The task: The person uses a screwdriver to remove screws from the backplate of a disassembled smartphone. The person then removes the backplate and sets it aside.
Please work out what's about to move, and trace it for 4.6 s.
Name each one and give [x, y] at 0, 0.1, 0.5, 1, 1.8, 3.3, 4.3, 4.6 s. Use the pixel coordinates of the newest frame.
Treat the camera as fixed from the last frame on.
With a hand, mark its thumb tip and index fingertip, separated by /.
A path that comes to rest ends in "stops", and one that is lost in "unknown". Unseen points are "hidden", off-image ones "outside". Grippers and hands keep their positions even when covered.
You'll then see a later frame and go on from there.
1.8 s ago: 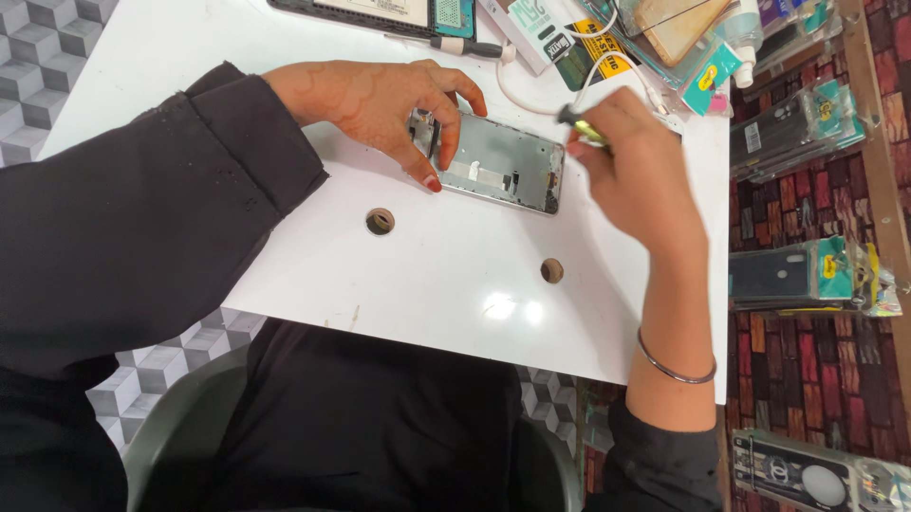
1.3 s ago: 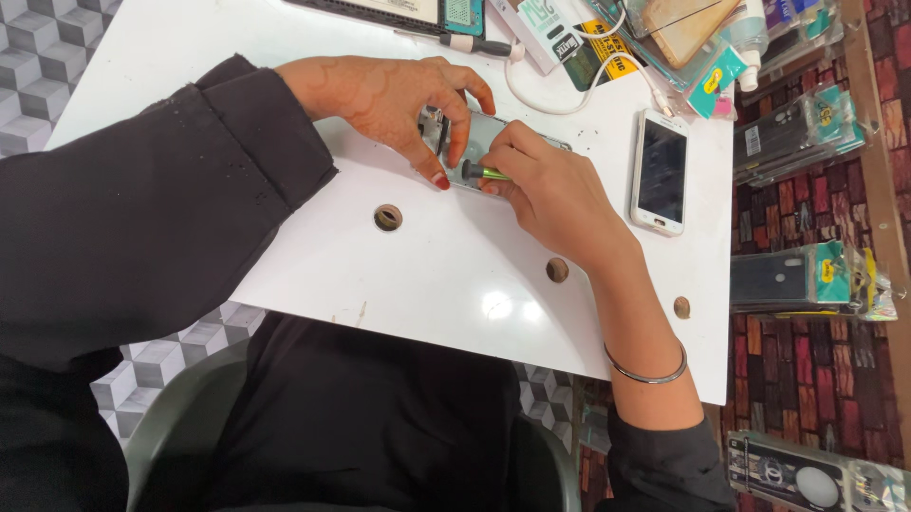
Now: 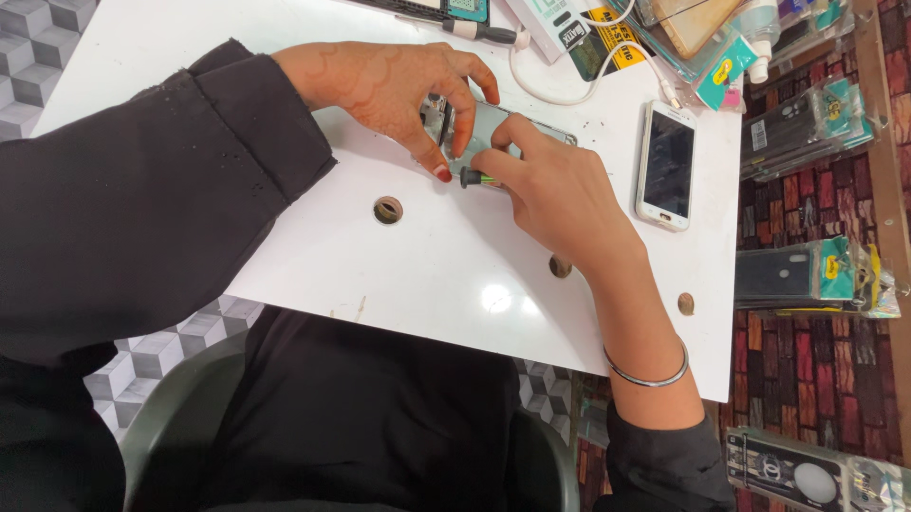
green and black screwdriver: [494, 181] [493, 181] [504, 175] [567, 151] [553, 108] [519, 128] [522, 139] [526, 147]
left hand: [438, 181]/[444, 155] [438, 182]/[445, 155] [436, 182]/[449, 151] [435, 184]/[454, 153] [428, 168]/[454, 130] stops
right hand: [514, 178]/[485, 169] [514, 176]/[483, 169] [512, 175]/[492, 163] [539, 132]/[534, 128] [523, 128]/[635, 55] [488, 144]/[553, 78] [499, 159]/[569, 123] [508, 166]/[583, 128]

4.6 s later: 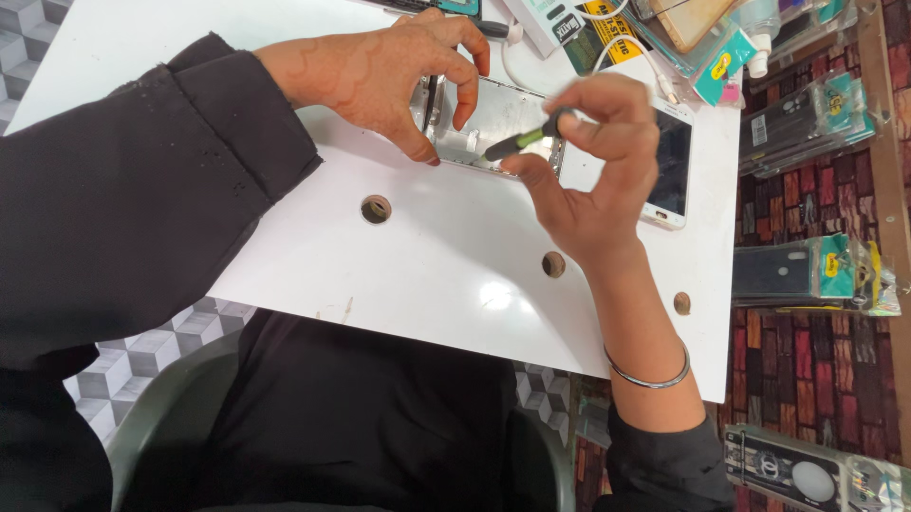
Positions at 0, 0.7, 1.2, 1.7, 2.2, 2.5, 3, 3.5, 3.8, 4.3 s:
green and black screwdriver: [521, 142] [516, 141] [508, 150] [509, 139] [660, 72] [645, 111] [648, 126] [622, 133] [615, 128] [551, 107]
left hand: [423, 165]/[446, 128] [423, 167]/[443, 129] [424, 166]/[446, 129] [424, 166]/[447, 128] [422, 165]/[445, 129] [421, 165]/[442, 127] [420, 164]/[440, 126] [418, 167]/[437, 122] [409, 166]/[432, 115] [391, 163]/[444, 105]
right hand: [503, 162]/[579, 123] [526, 137]/[575, 134] [512, 152]/[558, 141] [504, 143]/[559, 122] [671, 68]/[746, 44] [665, 66]/[680, 43] [614, 129]/[621, 116] [592, 142]/[597, 130] [599, 139]/[599, 132] [538, 110]/[543, 97]

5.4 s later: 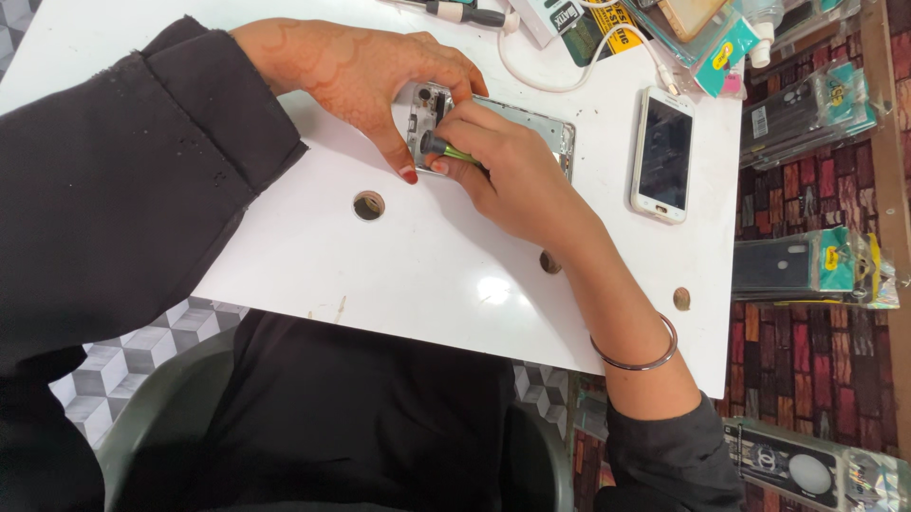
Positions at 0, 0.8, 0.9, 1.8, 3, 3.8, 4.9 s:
green and black screwdriver: [463, 156] [470, 162] [472, 162] [475, 164] [501, 126] [483, 137] [472, 137]
disassembled silver smartphone: [495, 128] [495, 129] [494, 129] [496, 129] [477, 141] [476, 141] [483, 146]
left hand: [404, 186]/[473, 108] [404, 187]/[453, 128] [403, 188]/[455, 127] [404, 186]/[445, 131] [431, 160]/[447, 128] [430, 161]/[452, 123] [427, 158]/[457, 122]
right hand: [437, 170]/[444, 148] [443, 174]/[446, 151] [444, 172]/[447, 149] [449, 173]/[448, 151] [499, 125]/[543, 77] [469, 148]/[520, 82] [467, 154]/[519, 105]

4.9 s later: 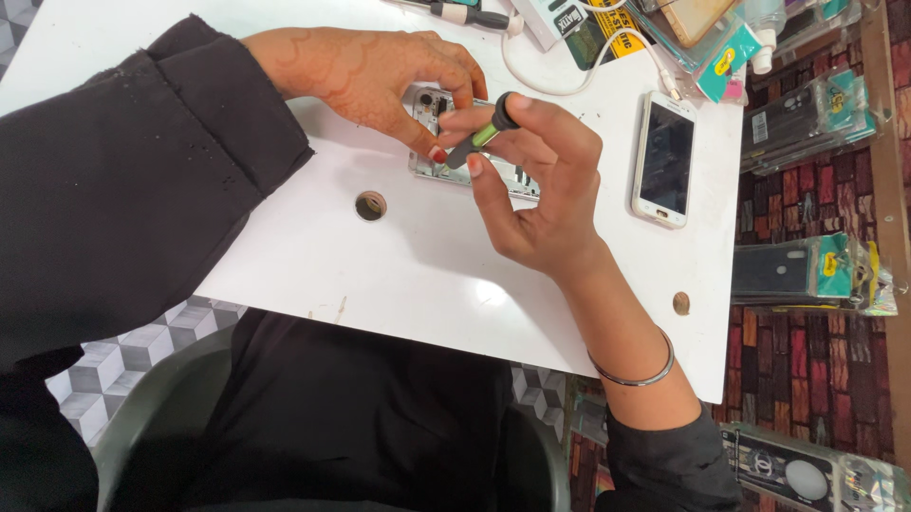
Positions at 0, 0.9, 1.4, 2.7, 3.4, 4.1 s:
green and black screwdriver: [477, 139] [497, 118] [491, 137] [491, 142] [487, 123] [497, 133]
right hand: [471, 156]/[525, 108] [492, 134]/[558, 78] [478, 155]/[543, 111] [469, 154]/[541, 112] [479, 148]/[542, 92] [465, 146]/[552, 86]

